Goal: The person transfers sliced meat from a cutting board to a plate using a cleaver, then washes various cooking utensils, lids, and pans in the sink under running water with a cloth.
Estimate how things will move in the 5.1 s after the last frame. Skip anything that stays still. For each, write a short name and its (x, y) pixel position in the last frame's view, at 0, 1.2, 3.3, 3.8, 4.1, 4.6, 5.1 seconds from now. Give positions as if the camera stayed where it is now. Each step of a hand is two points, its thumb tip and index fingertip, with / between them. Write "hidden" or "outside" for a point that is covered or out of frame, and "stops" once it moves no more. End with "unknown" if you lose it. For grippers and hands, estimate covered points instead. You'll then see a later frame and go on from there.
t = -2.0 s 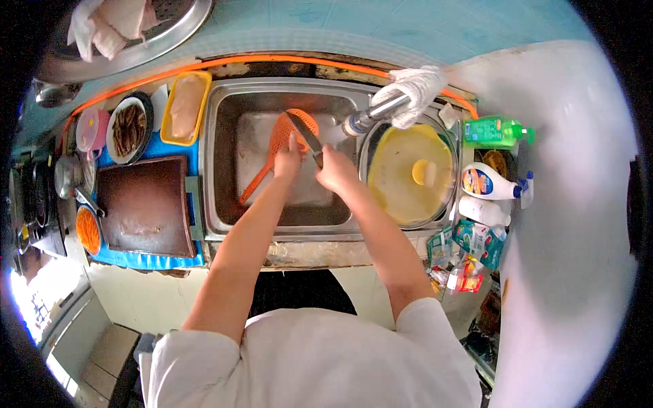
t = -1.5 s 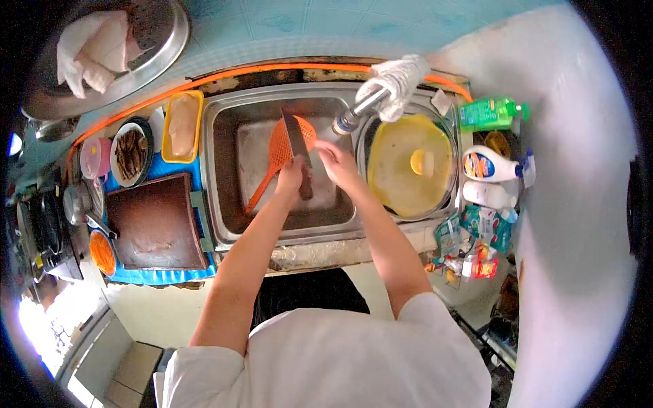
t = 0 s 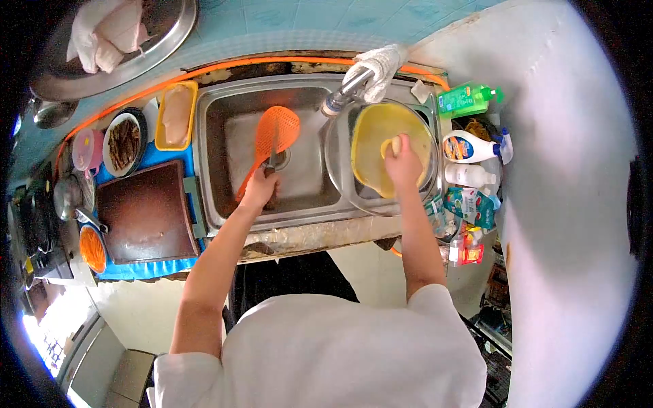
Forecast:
steel cleaver with dark handle: (274, 151) (244, 177) (282, 165) (274, 163) (262, 164) (181, 190) (133, 209)
glass lid with yellow knob: (382, 158) (312, 152) (394, 161) stops
left hand: (277, 176)/(275, 168) (247, 192)/(247, 193) (297, 172)/(294, 179) (273, 203)/(269, 193) (270, 210)/(269, 207) (148, 257)/(150, 255) (124, 262)/(131, 264)
right hand: (390, 148)/(401, 139) (307, 144)/(322, 130) (351, 83)/(348, 81) (364, 103)/(367, 104) (260, 189)/(261, 190) (207, 227)/(189, 210) (150, 222)/(143, 215)

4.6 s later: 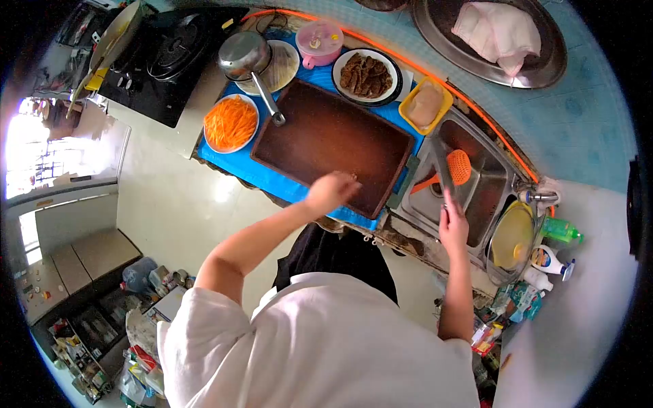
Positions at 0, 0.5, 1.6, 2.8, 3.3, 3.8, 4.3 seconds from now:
steel cleaver with dark handle: (442, 169) (354, 135) (365, 138) stops
orange plastic strainer ladle: (455, 169) (455, 169) (468, 186) (499, 191) (493, 205) (497, 195) (502, 191)
white dishcloth: (547, 194) (547, 194) (547, 194) (582, 207) (517, 185) (513, 188) (506, 181)
left hand: (357, 189)/(353, 188) (312, 169)/(313, 177) (446, 198)/(442, 197) (487, 210)/(484, 210) (482, 224)/(480, 218) (485, 225)/(485, 222) (488, 224)/(487, 221)
right hand: (444, 209)/(447, 189) (373, 162)/(366, 150) (522, 193)/(525, 192) (572, 203)/(575, 207) (498, 185)/(498, 184) (494, 193)/(498, 188) (496, 185)/(495, 185)

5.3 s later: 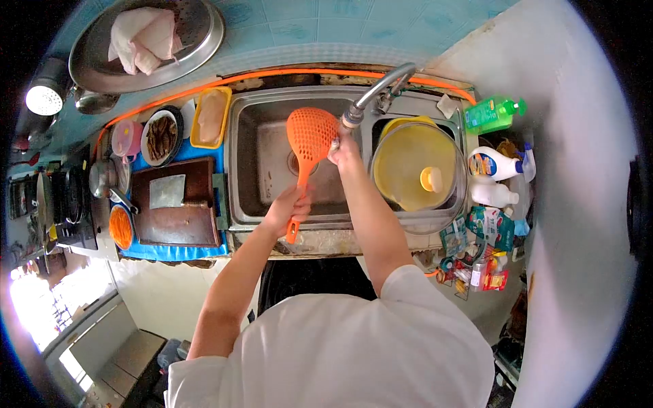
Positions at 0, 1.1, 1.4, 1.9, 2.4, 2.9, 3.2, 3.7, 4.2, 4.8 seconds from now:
orange plastic strainer ladle: (311, 141) (309, 149) (312, 140) (319, 159) (321, 137) (318, 137) (317, 140) (319, 154) (299, 150) (323, 126)
white dishcloth: (336, 145) (312, 133) (309, 142) (313, 130) (310, 160) (324, 158) (327, 122) (332, 127) (327, 182) (325, 181)
left hand: (301, 186)/(310, 191) (304, 195)/(304, 190) (303, 189)/(303, 184) (305, 201)/(305, 199) (310, 183)/(309, 179) (305, 186)/(302, 180) (301, 196)/(300, 189) (303, 204)/(301, 205) (304, 175)/(306, 179) (348, 124)/(354, 128)
right hand: (336, 121)/(330, 123) (311, 131)/(316, 128) (309, 143)/(312, 132) (317, 127)/(318, 121) (309, 155)/(313, 149) (320, 156)/(323, 148) (331, 126)/(334, 115) (323, 132)/(322, 122) (326, 150)/(326, 150) (347, 133)/(339, 133)

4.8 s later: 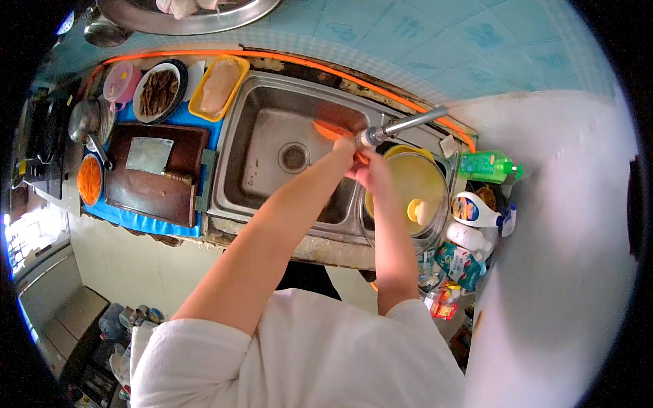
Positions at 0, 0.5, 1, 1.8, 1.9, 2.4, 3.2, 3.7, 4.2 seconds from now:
orange plastic strainer ladle: (335, 134) (334, 140) (271, 147) (311, 124) (320, 127) (329, 144) (81, 120) (42, 247) hidden
left hand: (358, 138)/(362, 143) (346, 166)/(346, 174) (266, 199)/(258, 199) (204, 265)/(193, 237) (181, 277)/(171, 254) (145, 272)/(142, 258) (56, 281)/(45, 274) (30, 277)/(28, 273) unknown
right hand: (360, 149)/(351, 147) (334, 142)/(334, 141) (393, 142)/(396, 133) (285, 174)/(292, 173) (288, 180)/(294, 181) (293, 180)/(297, 183) (50, 233)/(53, 230) unknown

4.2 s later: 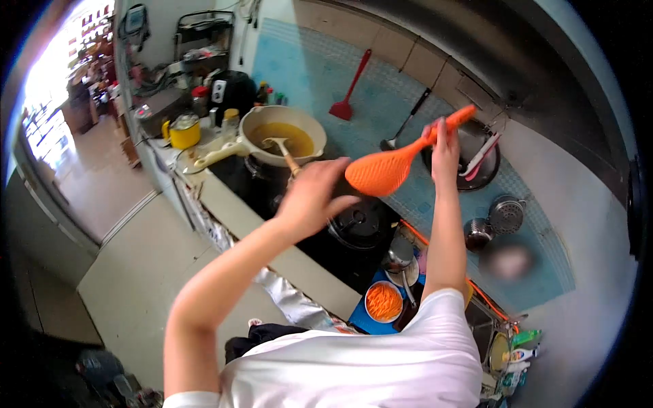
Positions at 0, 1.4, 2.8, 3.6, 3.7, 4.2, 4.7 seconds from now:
orange plastic strainer ladle: (388, 168) (381, 126) (374, 123) stops
cream frying pan: (283, 136) (283, 136) (285, 137) (378, 236) (399, 264) (469, 355) (490, 367)
cream spatula with wooden handle: (286, 154) (286, 154) (253, 139) (334, 229) (358, 260) (454, 358) (486, 370)
left hand: (348, 197)/(346, 161) (186, 142)/(191, 146) (221, 151)/(226, 150) (282, 242)/(290, 245) (306, 275)/(313, 278) (422, 375)/(427, 373) (471, 384)/(471, 386)
right hand: (442, 122)/(434, 126) (392, 86)/(392, 95) (226, 137)/(224, 144) (295, 225)/(290, 230) (320, 259)/(314, 264) (438, 362)/(432, 363) (478, 376)/(472, 376)

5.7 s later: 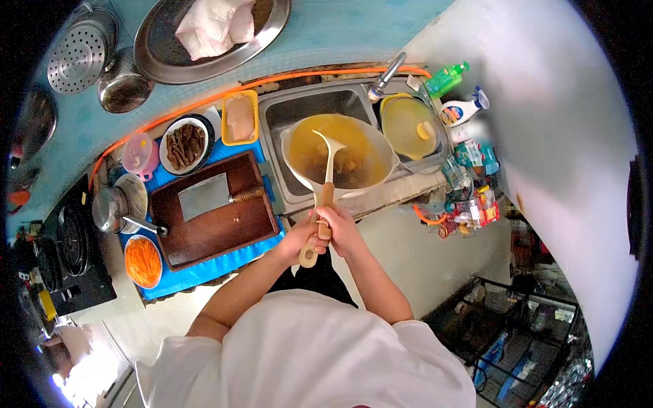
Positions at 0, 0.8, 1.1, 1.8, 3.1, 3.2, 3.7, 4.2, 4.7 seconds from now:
cream frying pan: (338, 154) (367, 125) (378, 120) (379, 120) (390, 119) (389, 119) (367, 120) (366, 121) (371, 115)
cream spatula with wooden handle: (330, 176) (357, 131) (355, 128) (360, 128) (408, 156) (411, 155) (397, 152) (390, 160) (405, 158)
left hand: (323, 222)/(325, 223) (334, 163)/(343, 160) (335, 154)/(345, 152) (346, 156)/(344, 161) (378, 124)/(377, 125) (374, 123)/(374, 124) (343, 143)/(342, 144) (350, 161)/(347, 164) (366, 162)/(362, 164)
right hand: (320, 209)/(313, 214) (353, 153)/(346, 161) (349, 150)/(345, 158) (357, 148)/(351, 159) (415, 177)/(413, 184) (418, 175)/(415, 183) (408, 175)/(402, 182) (395, 183)/(389, 190) (413, 180)/(412, 187)

